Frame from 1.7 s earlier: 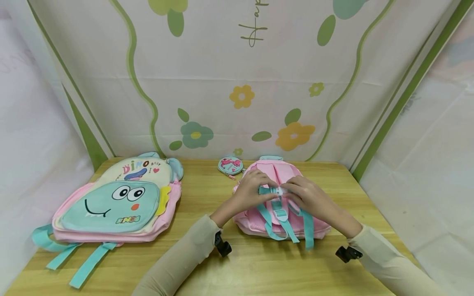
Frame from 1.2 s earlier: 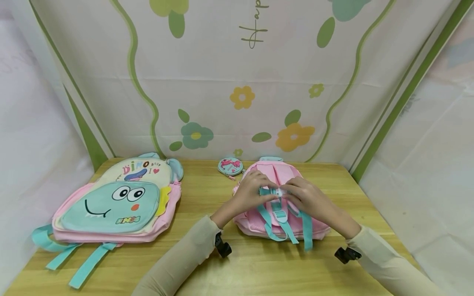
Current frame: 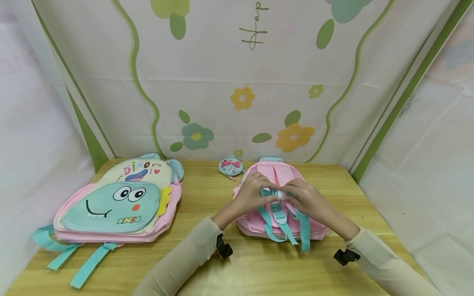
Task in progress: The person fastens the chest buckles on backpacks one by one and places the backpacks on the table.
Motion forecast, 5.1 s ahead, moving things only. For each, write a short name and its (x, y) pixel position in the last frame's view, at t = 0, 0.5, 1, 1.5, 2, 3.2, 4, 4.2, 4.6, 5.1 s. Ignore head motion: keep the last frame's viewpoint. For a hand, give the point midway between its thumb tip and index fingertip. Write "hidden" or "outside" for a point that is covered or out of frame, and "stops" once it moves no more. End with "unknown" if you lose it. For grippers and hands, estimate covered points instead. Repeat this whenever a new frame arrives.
left hand: (280, 197) (280, 197) (278, 199) (278, 200) (276, 204) (276, 212) (277, 200) (273, 196) (248, 185) (213, 178)
right hand: (282, 197) (283, 197) (283, 199) (284, 201) (283, 205) (283, 211) (278, 207) (273, 200) (259, 195) (240, 189)

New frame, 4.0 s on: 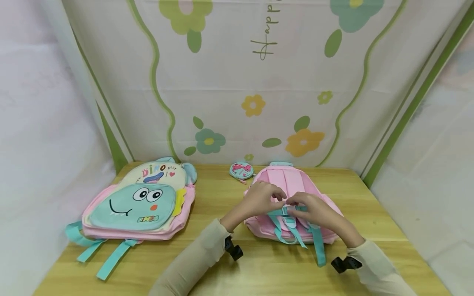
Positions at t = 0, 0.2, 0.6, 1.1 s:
left hand: (286, 203) (283, 199) (258, 188) (225, 180)
right hand: (288, 210) (283, 203) (269, 198) (251, 191)

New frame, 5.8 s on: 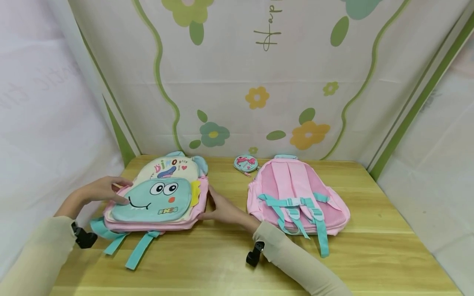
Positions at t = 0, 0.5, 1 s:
pink and teal dinosaur backpack: (158, 196) (163, 194) (170, 195)
left hand: (127, 194) (132, 195) (138, 198)
right hand: (200, 198) (205, 192) (210, 190)

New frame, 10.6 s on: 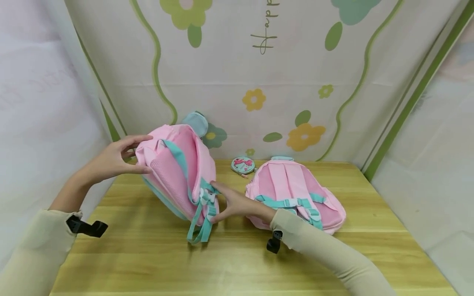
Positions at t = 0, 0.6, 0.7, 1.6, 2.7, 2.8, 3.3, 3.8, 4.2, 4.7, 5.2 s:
pink and teal dinosaur backpack: (179, 173) (172, 175) (171, 176) (170, 178) (180, 186) (181, 186) (186, 189) (191, 189) (193, 189) (196, 191) (197, 192)
left hand: (148, 154) (137, 161) (134, 163) (129, 167) (138, 184) (138, 185) (143, 192) (147, 197) (151, 200) (153, 205) (156, 209)

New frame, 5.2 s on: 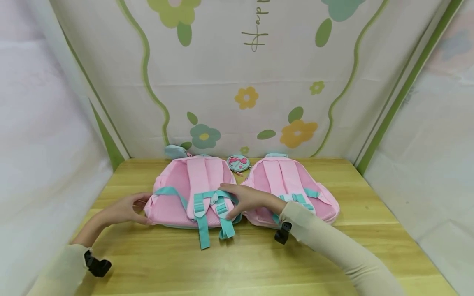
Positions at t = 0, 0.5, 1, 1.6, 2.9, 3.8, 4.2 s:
left hand: (151, 211) (152, 212) (150, 205) (182, 190) (210, 196) stops

